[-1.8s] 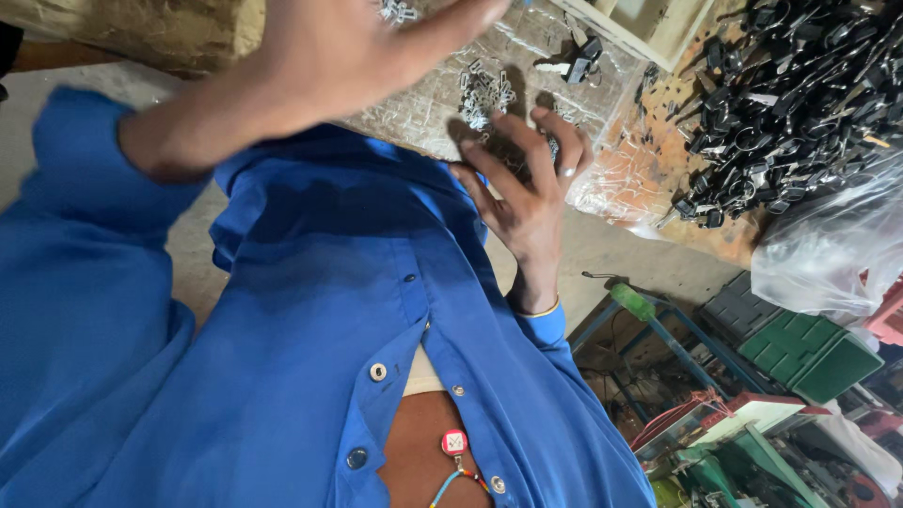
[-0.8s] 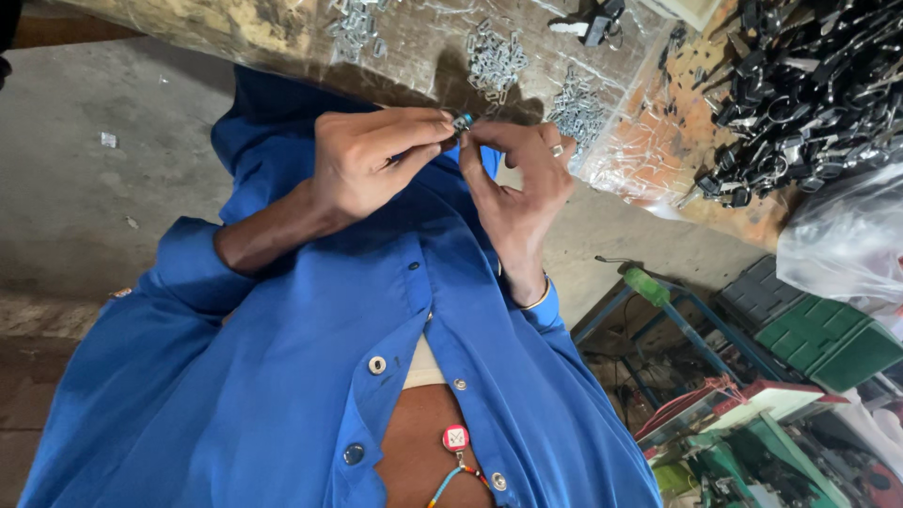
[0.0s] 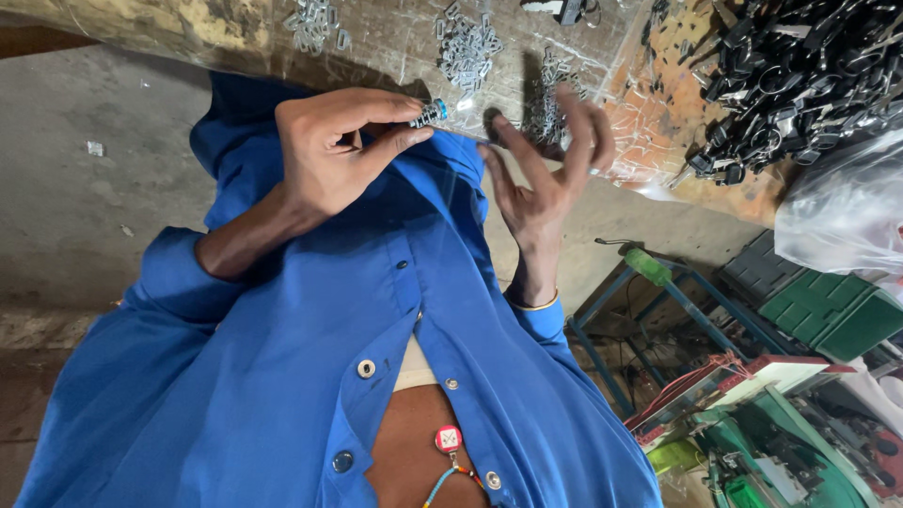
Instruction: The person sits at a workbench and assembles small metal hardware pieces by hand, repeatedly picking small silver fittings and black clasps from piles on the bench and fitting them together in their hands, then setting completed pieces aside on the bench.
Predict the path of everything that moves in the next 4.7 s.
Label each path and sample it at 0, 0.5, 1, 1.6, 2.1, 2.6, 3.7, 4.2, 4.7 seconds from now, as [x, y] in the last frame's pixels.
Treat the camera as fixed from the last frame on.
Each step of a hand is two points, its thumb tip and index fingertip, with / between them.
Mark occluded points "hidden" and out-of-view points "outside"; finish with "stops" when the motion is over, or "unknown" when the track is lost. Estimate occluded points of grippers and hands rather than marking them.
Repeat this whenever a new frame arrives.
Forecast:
blue-capped metal lock cylinder: [429, 113] [433, 123] [433, 139] [427, 122] [425, 119] [418, 115] [418, 115] [427, 111] [431, 110]
left hand: [421, 132]/[412, 107] [425, 142]/[413, 115] [422, 156]/[414, 138] [419, 142]/[408, 115] [410, 136]/[403, 116] [411, 133]/[398, 109] [412, 135]/[399, 110] [418, 130]/[408, 106] [409, 127]/[408, 115]
right hand: [475, 149]/[506, 126] [459, 145]/[469, 131] [444, 152]/[468, 128] [461, 149]/[475, 139] [435, 135]/[463, 120] [442, 141]/[452, 128] [440, 142]/[471, 112] [446, 139]/[458, 130] [425, 142]/[444, 129]

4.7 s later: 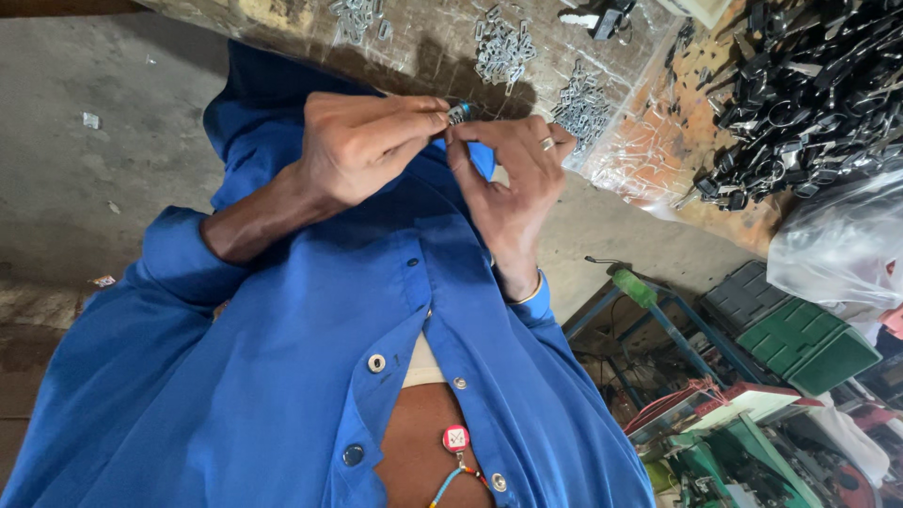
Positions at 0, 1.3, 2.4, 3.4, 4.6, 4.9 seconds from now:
blue-capped metal lock cylinder: [459, 113] [466, 93] [512, 102] hidden hidden hidden
bunch of black-headed keys: [608, 20] [608, 20] [566, 123] hidden hidden hidden
left hand: [434, 128]/[436, 116] [448, 110]/[446, 88] [494, 115]/[518, 74] [546, 179]/[567, 119] outside outside
right hand: [448, 144]/[470, 132] [467, 119]/[526, 84] [577, 132]/[607, 103] outside outside outside

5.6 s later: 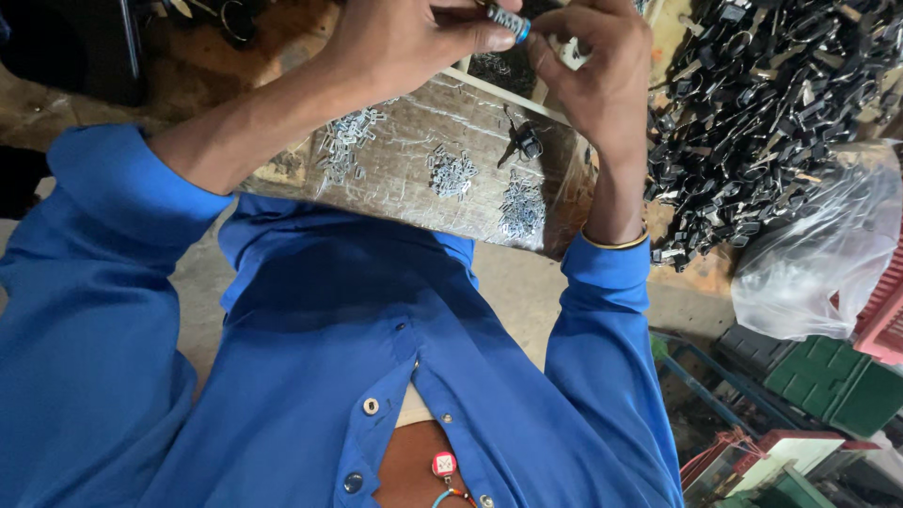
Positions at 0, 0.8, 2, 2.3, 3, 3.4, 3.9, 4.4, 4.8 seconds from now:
blue-capped metal lock cylinder: [509, 21] [509, 1] outside outside [511, 1] outside outside [507, 3] [507, 3]
left hand: [497, 40]/[505, 6] [500, 26]/outside [501, 17]/outside [501, 14]/outside [501, 24]/outside [500, 15]/outside [499, 17]/outside [500, 25]/[500, 2] [497, 24]/[496, 4]
right hand: [535, 44]/[543, 33] outside [537, 11]/outside [543, 10]/[554, 3] outside [544, 2]/outside outside outside [526, 5]/outside

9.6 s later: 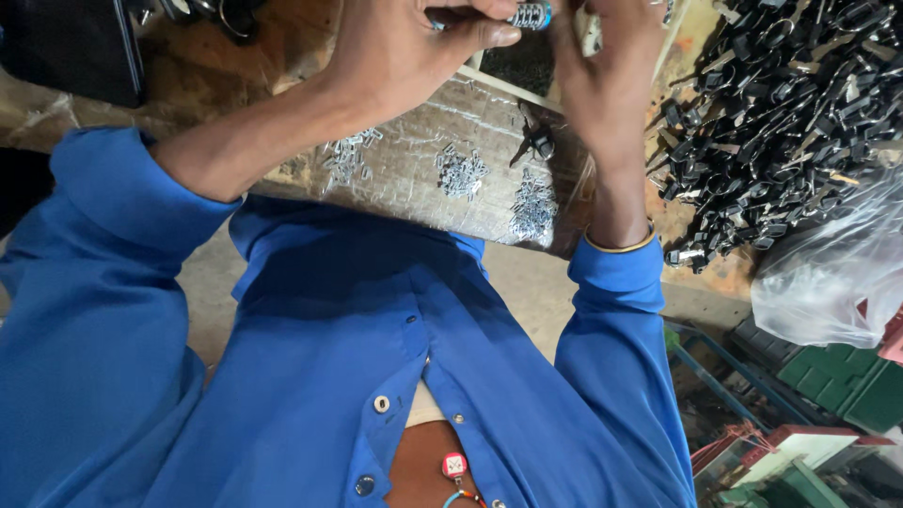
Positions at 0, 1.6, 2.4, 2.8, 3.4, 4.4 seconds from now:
right hand: [549, 5]/outside [493, 212]/[518, 216] [446, 269]/[459, 270] [435, 268]/[458, 259] [458, 259]/[465, 245] [450, 276]/[472, 263]

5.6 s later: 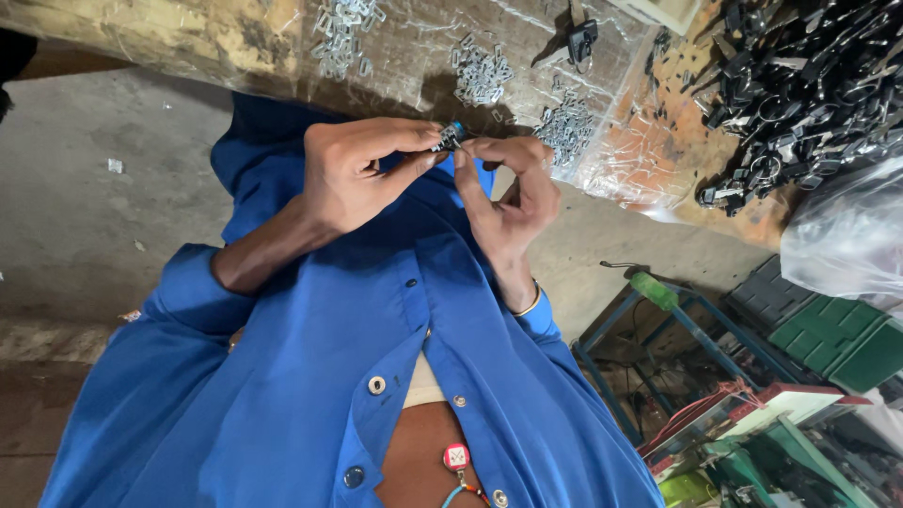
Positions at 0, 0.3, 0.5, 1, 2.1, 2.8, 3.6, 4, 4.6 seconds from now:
blue-capped metal lock cylinder: [449, 135] [454, 145] [455, 150] [448, 139] [432, 133] [439, 133] [430, 134] [433, 133] [412, 128]
left hand: [433, 154]/[430, 131] [433, 165]/[436, 156] [439, 170]/[437, 154] [437, 159]/[431, 134] [423, 152]/[414, 129] [429, 154]/[420, 130] [421, 153]/[413, 130] [423, 152]/[414, 130] [399, 151]/[393, 135]
right hand: [461, 153]/[479, 149] [460, 162]/[477, 148] [469, 169]/[495, 139] [468, 158]/[481, 151] [456, 149]/[477, 120] [462, 151]/[472, 148] [466, 157]/[478, 145] [454, 157]/[462, 152] [417, 149]/[420, 127]

